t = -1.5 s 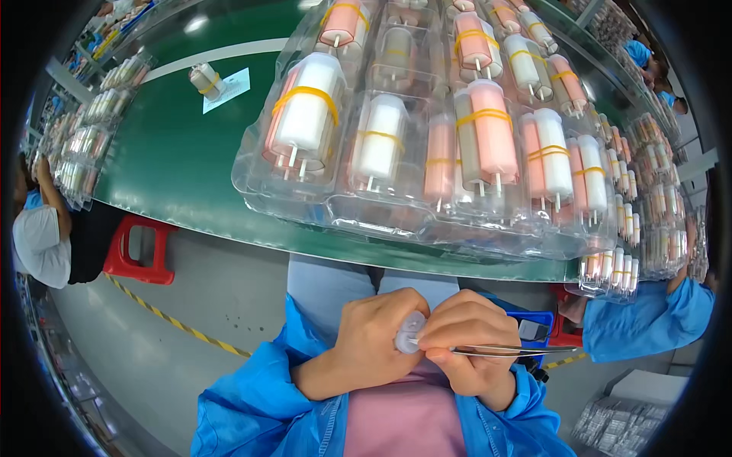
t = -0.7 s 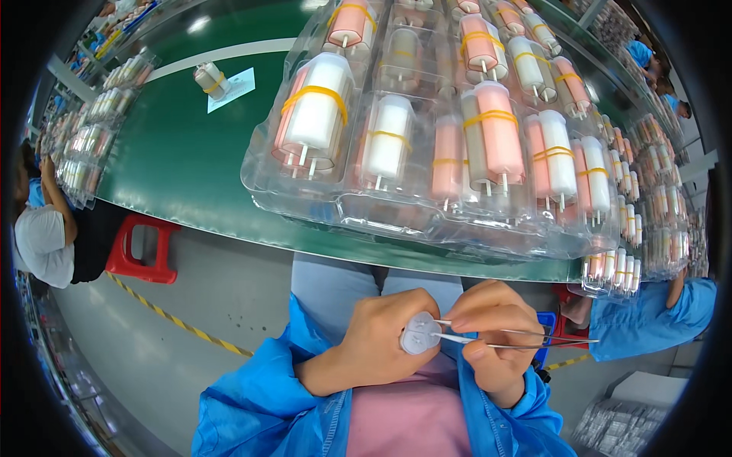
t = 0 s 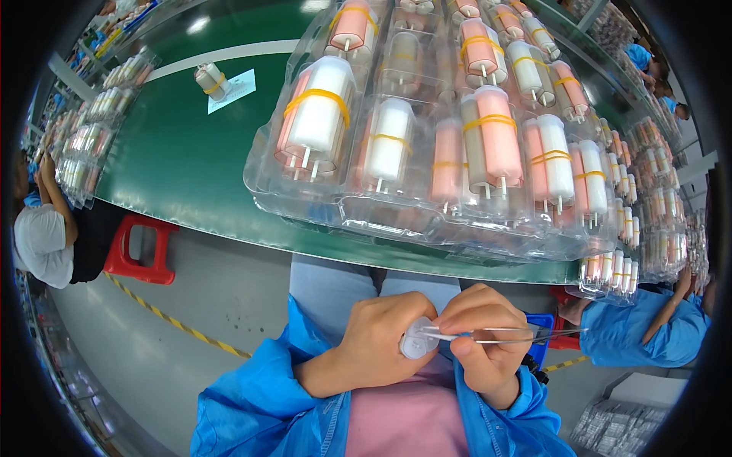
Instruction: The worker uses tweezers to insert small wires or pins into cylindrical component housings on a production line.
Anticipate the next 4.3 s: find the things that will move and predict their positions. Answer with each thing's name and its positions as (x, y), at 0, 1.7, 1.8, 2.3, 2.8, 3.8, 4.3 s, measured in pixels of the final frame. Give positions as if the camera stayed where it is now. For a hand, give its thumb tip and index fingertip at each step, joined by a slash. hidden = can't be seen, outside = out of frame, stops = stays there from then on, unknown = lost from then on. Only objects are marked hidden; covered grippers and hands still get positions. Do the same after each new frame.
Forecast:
metal tweezers with white tips: (498, 335) (532, 322) (523, 329) (513, 333) (502, 351) (498, 352) (499, 333)
rubber-banded bundle of three cylinders: (417, 338) (422, 339) (422, 341) (437, 320) (423, 329) stops
left hand: (438, 338)/(430, 321) (439, 340)/(432, 329) (439, 343)/(433, 331) (448, 341)/(449, 306) (447, 337)/(437, 318) (441, 332)/(432, 320) (435, 329)/(425, 316)
right hand: (440, 344)/(444, 327) (477, 331)/(477, 312) (474, 334)/(475, 313) (465, 341)/(464, 315) (448, 359)/(450, 336) (430, 350)/(437, 340) (434, 345)/(438, 332)

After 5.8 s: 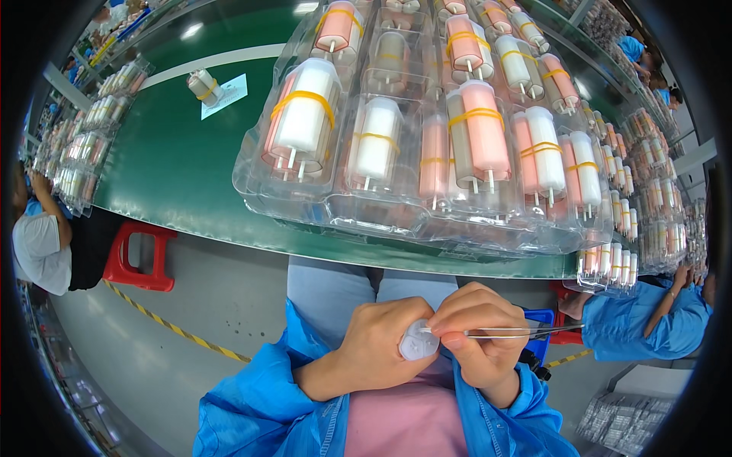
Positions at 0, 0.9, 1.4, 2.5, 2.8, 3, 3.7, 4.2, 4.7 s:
metal tweezers with white tips: (498, 332) (527, 312) (515, 319) (494, 337) (495, 339) (497, 358) (504, 344) (507, 339) (517, 322)
rubber-banded bundle of three cylinders: (417, 340) (416, 339) (426, 316) (415, 330) (414, 331) (413, 327) (418, 330) stops
left hand: (438, 343)/(429, 326) (442, 337)/(427, 329) (442, 337)/(435, 295) (436, 331)/(425, 318) (437, 331)/(427, 319) (433, 331)/(425, 315) (438, 336)/(428, 321) (442, 348)/(436, 327) (440, 331)/(426, 318)
right hand: (434, 338)/(438, 327) (483, 323)/(480, 300) (464, 331)/(463, 309) (428, 347)/(432, 335) (428, 348)/(433, 338) (422, 346)/(426, 337) (444, 352)/(450, 329) (463, 349)/(459, 322) (492, 333)/(478, 299)

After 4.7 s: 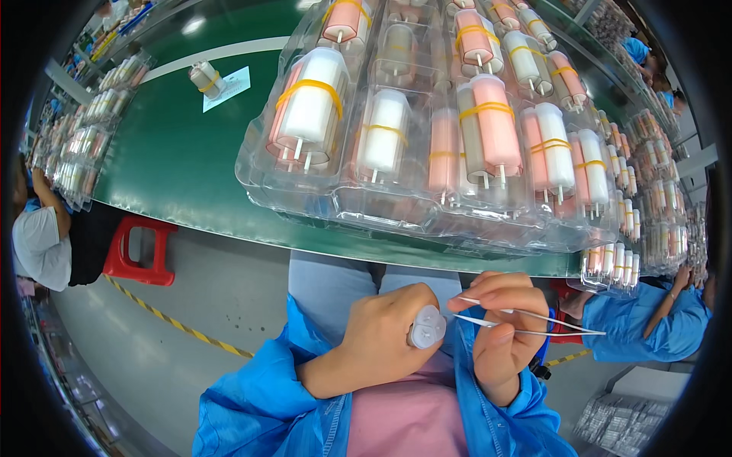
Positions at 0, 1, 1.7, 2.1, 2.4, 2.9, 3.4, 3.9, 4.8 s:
metal tweezers with white tips: (524, 321) (525, 320) (490, 314) (489, 314) (484, 314) (517, 307) (499, 330) (495, 337) (493, 328)
rubber-banded bundle of three cylinders: (426, 328) (418, 325) (360, 245) (401, 162) (421, 120) stops
rubber-banded bundle of three cylinders: (488, 126) (488, 126) (488, 126) (488, 126) (459, 210) (406, 321) (415, 329) stops
left hand: (443, 329)/(430, 316) (449, 339)/(433, 324) (408, 290)/(397, 191) (480, 144)/(448, 70) (529, 205)/(552, 137) (444, 339)/(438, 303) (436, 321)/(426, 311) (433, 312)/(421, 306) (430, 307)/(420, 307)
right hand: (498, 332)/(485, 297) (492, 332)/(484, 298) (444, 329)/(444, 294) (450, 326)/(447, 301) (446, 328)/(440, 305) (491, 309)/(480, 296) (436, 342)/(439, 318) (426, 345)/(435, 322) (428, 333)/(434, 321)

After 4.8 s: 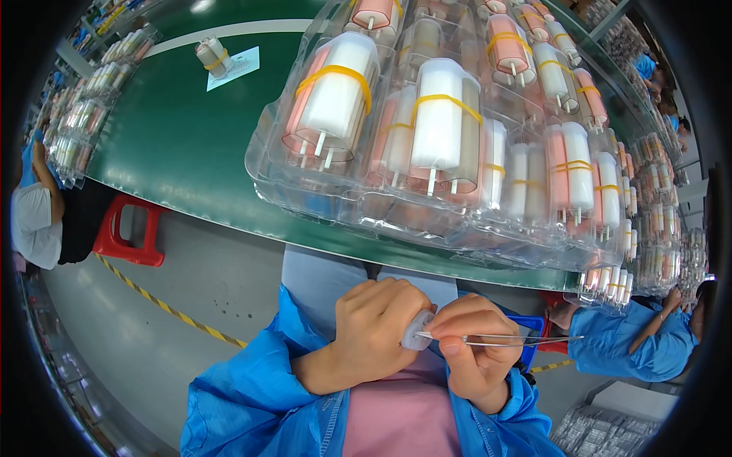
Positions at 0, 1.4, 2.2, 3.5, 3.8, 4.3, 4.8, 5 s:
left hand: (431, 312)/(422, 312) (434, 314)/(422, 309) (425, 317)/(421, 307) (439, 334)/(428, 316) stops
right hand: (430, 340)/(437, 328) (436, 342)/(443, 327) (428, 335)/(436, 326) (457, 340)/(451, 321) (452, 337)/(451, 316) (431, 338)/(438, 323) (431, 339)/(438, 328) (430, 340)/(436, 331)

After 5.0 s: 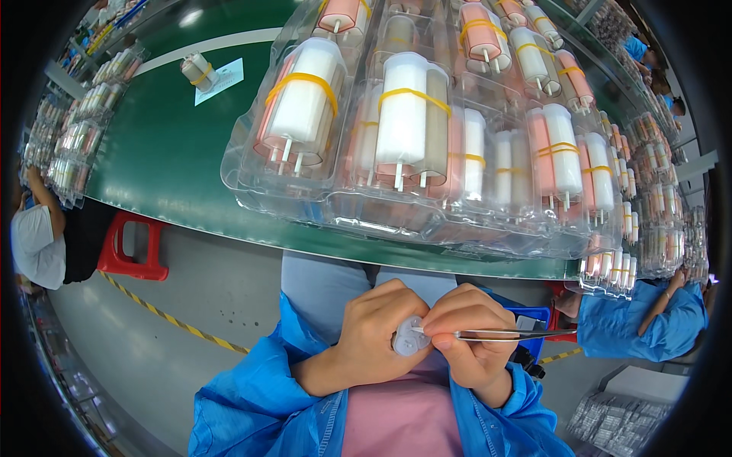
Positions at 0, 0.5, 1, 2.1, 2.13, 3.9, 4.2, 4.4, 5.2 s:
metal tweezers with white tips: (492, 335) (488, 345) (516, 337) (502, 338) (502, 338) (504, 335) (504, 335) (504, 333) (509, 307)
rubber-banded bundle of three cylinders: (409, 336) (407, 330) (414, 327) (418, 342) stops
left hand: (432, 331)/(425, 321) (428, 327)/(421, 316) (438, 326)/(425, 318) (436, 345)/(433, 330) (436, 345)/(433, 330) (437, 351)/(433, 333) unknown
right hand: (425, 337)/(431, 328) (414, 335)/(421, 325) (458, 330)/(471, 306) (432, 347)/(439, 331) (432, 346)/(439, 332) (440, 348)/(441, 331) (439, 347)/(442, 332) (438, 346)/(441, 332) (497, 324)/(473, 305)

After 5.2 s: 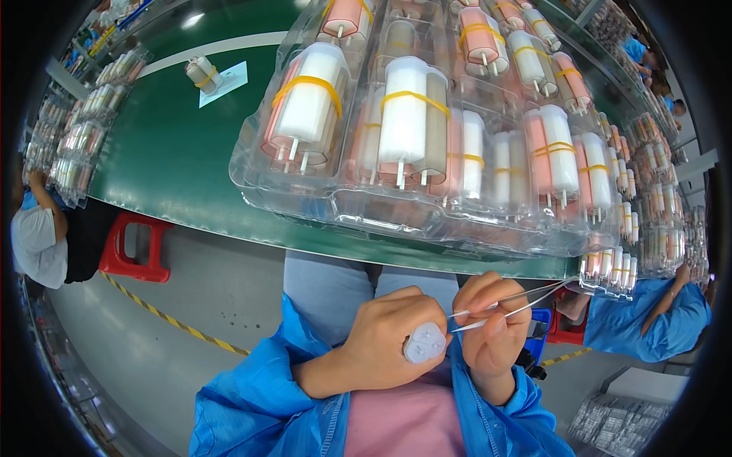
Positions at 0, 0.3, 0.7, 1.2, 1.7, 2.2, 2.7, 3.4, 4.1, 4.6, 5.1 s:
metal tweezers with white tips: (509, 305) (510, 305) (515, 303) (506, 324) (507, 324) (499, 349) (500, 339) (500, 340) (491, 349) (500, 333) (536, 307)
rubber-banded bundle of three cylinders: (424, 343) (420, 339) (422, 317) (408, 327) (410, 334) (418, 328) (417, 327) (417, 328) (412, 324) (411, 330) (284, 431)
left hand: (445, 341)/(437, 334) (446, 339)/(437, 327) (443, 328)/(437, 296) (438, 333)/(416, 301) (436, 323)/(419, 308) (437, 329)/(437, 310) (438, 326)/(433, 311) (438, 326)/(433, 311) (429, 325)/(427, 309) (421, 313)/(421, 304) (324, 375)/(261, 387)
right hand: (497, 321)/(473, 303) (497, 320)/(477, 299) (488, 312)/(485, 284) (472, 335)/(470, 308) (472, 341)/(472, 308) (435, 360)/(442, 337) (428, 346)/(440, 332) (430, 347)/(443, 330) (418, 341)/(427, 331) (455, 335)/(460, 320) (502, 315)/(496, 298)

